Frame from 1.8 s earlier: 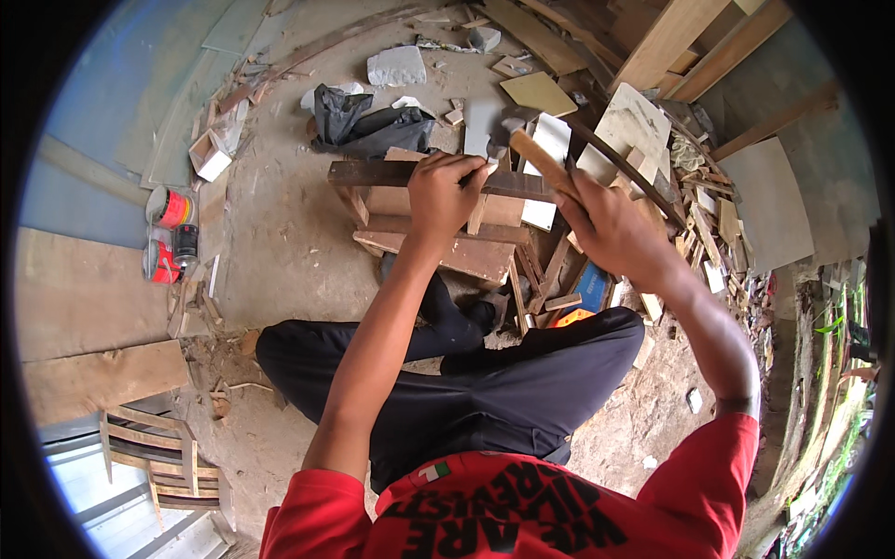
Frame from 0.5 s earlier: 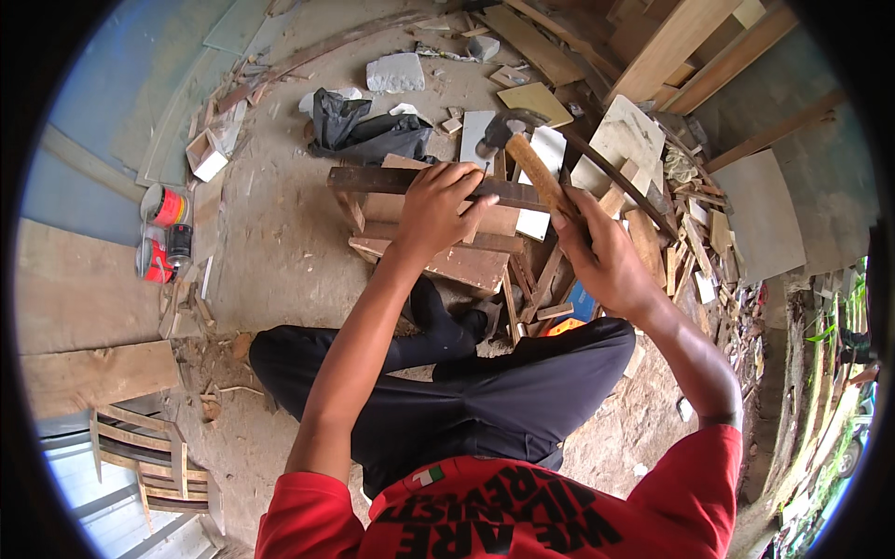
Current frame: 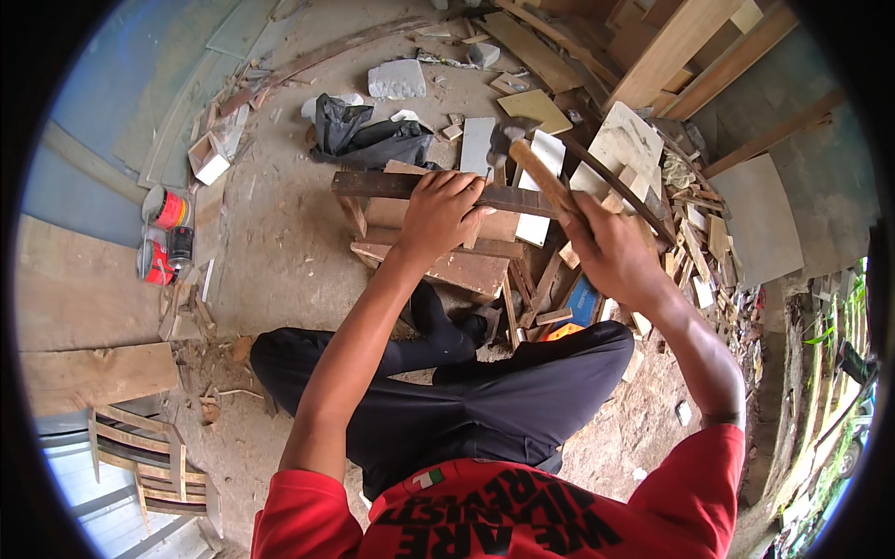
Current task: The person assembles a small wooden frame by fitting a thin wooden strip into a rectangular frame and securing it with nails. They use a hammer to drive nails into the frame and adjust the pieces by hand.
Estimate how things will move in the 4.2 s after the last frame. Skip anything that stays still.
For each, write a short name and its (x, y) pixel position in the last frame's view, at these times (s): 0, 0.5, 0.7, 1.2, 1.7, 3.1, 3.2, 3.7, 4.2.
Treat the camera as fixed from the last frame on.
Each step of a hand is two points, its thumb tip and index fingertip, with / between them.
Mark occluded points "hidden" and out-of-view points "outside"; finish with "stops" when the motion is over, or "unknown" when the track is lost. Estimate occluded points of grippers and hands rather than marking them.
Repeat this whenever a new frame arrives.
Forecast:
claw hammer with wooden handle: (536, 169) (533, 171) (529, 176) (530, 172) (538, 172) (535, 182) (556, 147) (536, 171) (535, 183)

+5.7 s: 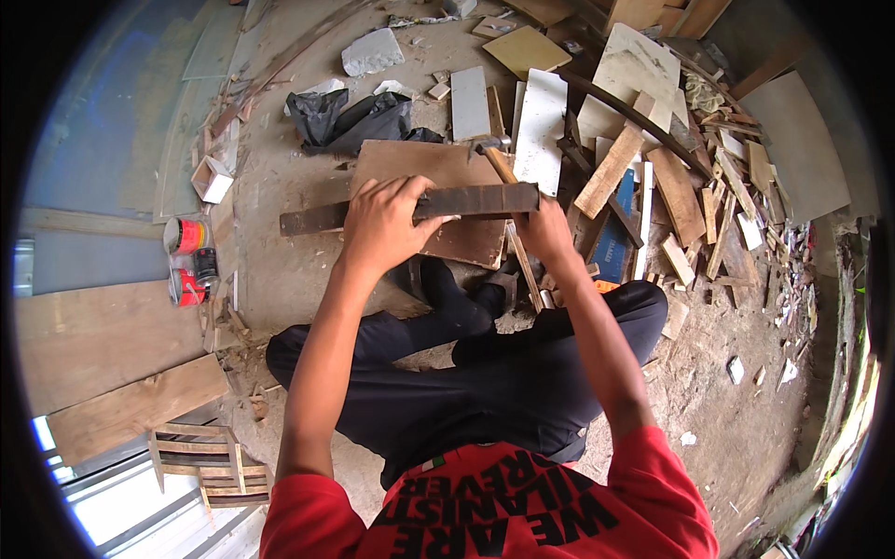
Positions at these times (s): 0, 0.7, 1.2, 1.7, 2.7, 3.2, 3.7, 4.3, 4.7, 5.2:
claw hammer with wooden handle: (501, 166) (412, 141) (412, 141) (412, 141) (412, 141) (429, 150) (563, 145) (488, 376) (472, 394) (329, 188)
dark rectangular wooden frame: (420, 208) (418, 251) (417, 253) (417, 242) (418, 189) (415, 193) (409, 180) (410, 185) (420, 181) (419, 179)
left hand: (442, 218)/(426, 191) (435, 284)/(435, 241) (436, 284)/(437, 246) (442, 263)/(438, 227) (433, 204)/(429, 169) (437, 214)/(436, 166) (459, 181)/(442, 139) (427, 188)/(412, 136) (427, 192)/(410, 153) (406, 177)/(403, 162)
right hand: (515, 208)/(521, 188) (457, 258)/(446, 218) (449, 254)/(442, 227) (451, 250)/(445, 221) (480, 144)/(464, 133) (483, 163)/(464, 162) (584, 137)/(586, 120) (543, 272)/(525, 276) (484, 423)/(494, 392) (558, 249)/(563, 214)

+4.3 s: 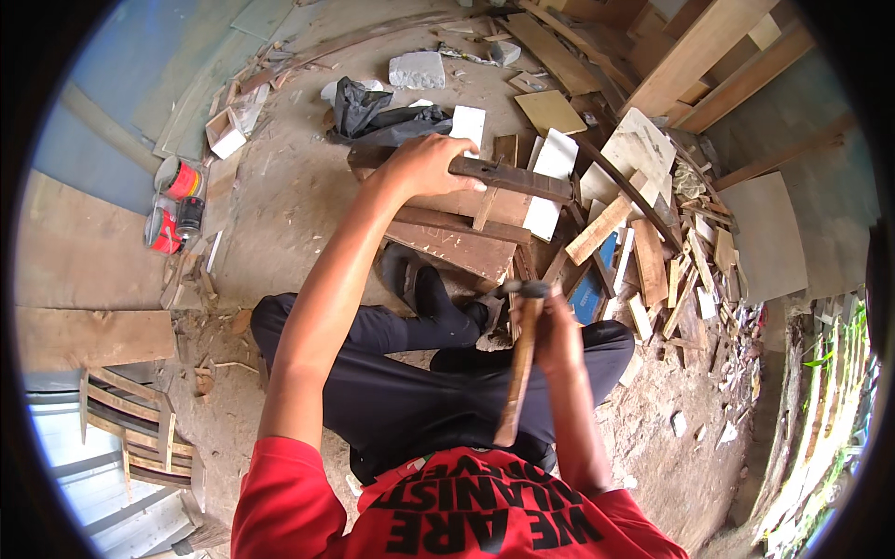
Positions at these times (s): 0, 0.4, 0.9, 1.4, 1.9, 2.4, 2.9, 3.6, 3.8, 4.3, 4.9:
claw hammer with wooden handle: (523, 349) (495, 372) (617, 138) (530, 166) (539, 162) (537, 144) (543, 173) (615, 88) (530, 169) (577, 61) (563, 136)
left hand: (476, 195)/(472, 149) (469, 199)/(461, 163) (455, 181)/(454, 169) (458, 182)/(459, 171) stops
right hand: (555, 287)/(535, 290) (484, 412)/(490, 389) (607, 248)/(602, 232) (575, 234)/(577, 250) (597, 221)/(587, 242) (598, 208)/(593, 246) (591, 241)/(583, 276) (632, 205)/(602, 220) (596, 236)/(585, 276) (653, 177)/(614, 208) (601, 223)/(583, 259)

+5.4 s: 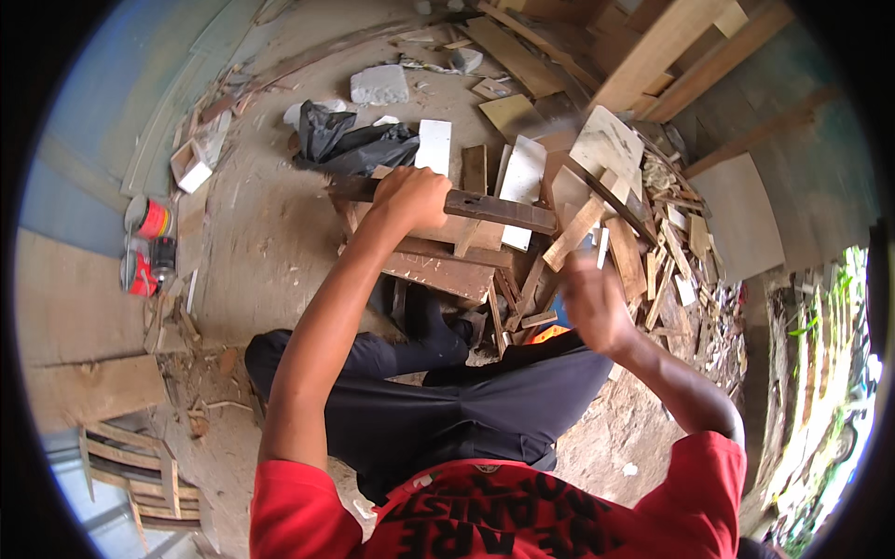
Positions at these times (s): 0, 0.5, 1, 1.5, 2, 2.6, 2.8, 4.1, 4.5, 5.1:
claw hammer with wooden handle: (571, 196) (523, 222) (524, 231) (562, 179) (550, 203) (596, 203) (580, 260) (515, 308) stops
dark rectangular wooden frame: (442, 214) (435, 217) (437, 216) (437, 218) (436, 220) (442, 213) (444, 221) (439, 253) (437, 246) (463, 234)
left hand: (427, 211)/(430, 201) (433, 212)/(429, 197) (430, 213)/(431, 198) (427, 209)/(428, 199) (428, 210)/(427, 199) (453, 200)/(455, 173) (450, 217)/(448, 190) (405, 291)/(407, 296) (410, 279)/(411, 284) (438, 242)/(433, 211)
right hand: (617, 248)/(582, 274) (556, 258)/(554, 303) (553, 277)/(554, 314) (596, 246)/(568, 290) (570, 269)/(559, 304) (584, 248)/(571, 265) (563, 276)/(557, 292) (463, 295)/(461, 268) (437, 284)/(441, 264) (475, 248)/(480, 208)

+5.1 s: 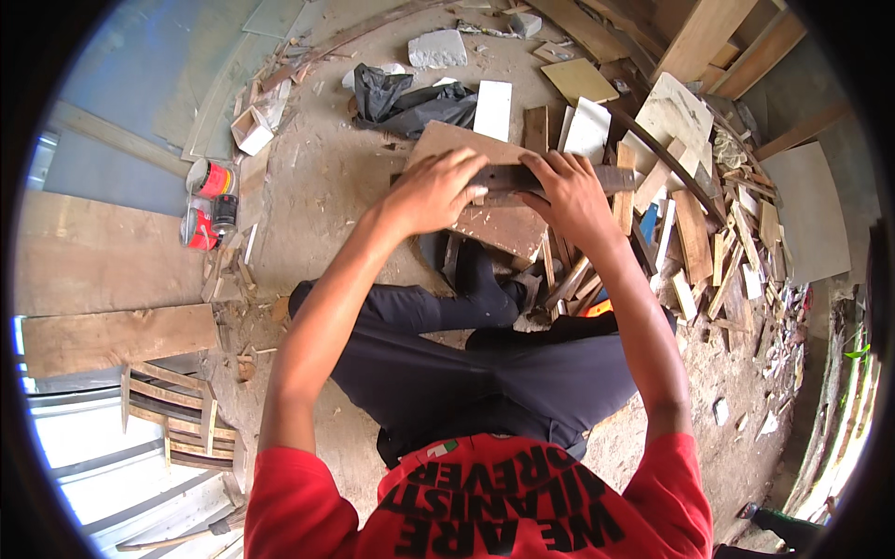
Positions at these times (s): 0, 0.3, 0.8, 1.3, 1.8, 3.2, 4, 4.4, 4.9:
dark rectangular wooden frame: (510, 183) (507, 214) (507, 248) (503, 255) (502, 249) (508, 176) (495, 186) (496, 179) (494, 176)
left hand: (482, 189)/(479, 159) (458, 219)/(457, 188) (451, 266)/(458, 224) (450, 244)/(450, 229) (451, 240)/(450, 215) (456, 178)/(454, 147) (440, 182)/(444, 140) (435, 185)/(443, 136) (466, 168)/(464, 130)
right hand: (523, 199)/(528, 157) (515, 223)/(522, 185) (497, 258)/(484, 223) (500, 257)/(484, 225) (497, 239)/(482, 209) (476, 174)/(479, 136) (514, 193)/(526, 144) (522, 183)/(533, 131) (531, 185)/(537, 143)

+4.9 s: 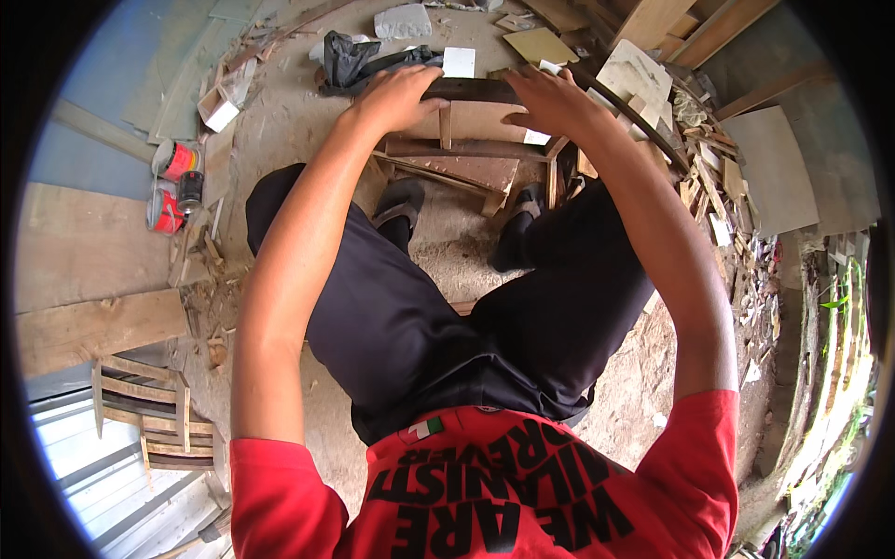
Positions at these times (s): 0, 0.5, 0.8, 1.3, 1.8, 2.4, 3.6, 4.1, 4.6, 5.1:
dark rectangular wooden frame: (468, 115) (450, 117) (450, 115) (471, 141) stops
black plastic bag: (375, 64) (375, 64) (375, 64) (375, 64) (391, 75) (392, 79) (387, 87) stops
left hand: (443, 102)/(440, 69) (384, 107)/(390, 57) (389, 117)/(397, 61) (391, 80)/(389, 71) (390, 101)/(393, 91) (408, 106)/(415, 101) (408, 128)/(406, 114) stops
right hand: (505, 118)/(509, 81) (468, 111)/(467, 66) (460, 105)/(465, 60) (481, 83)/(488, 69) (449, 100)/(449, 96) (458, 127)/(437, 117) (429, 121)/(418, 113) (432, 124)/(431, 119) (436, 101)/(439, 106) (427, 125)/(422, 121)

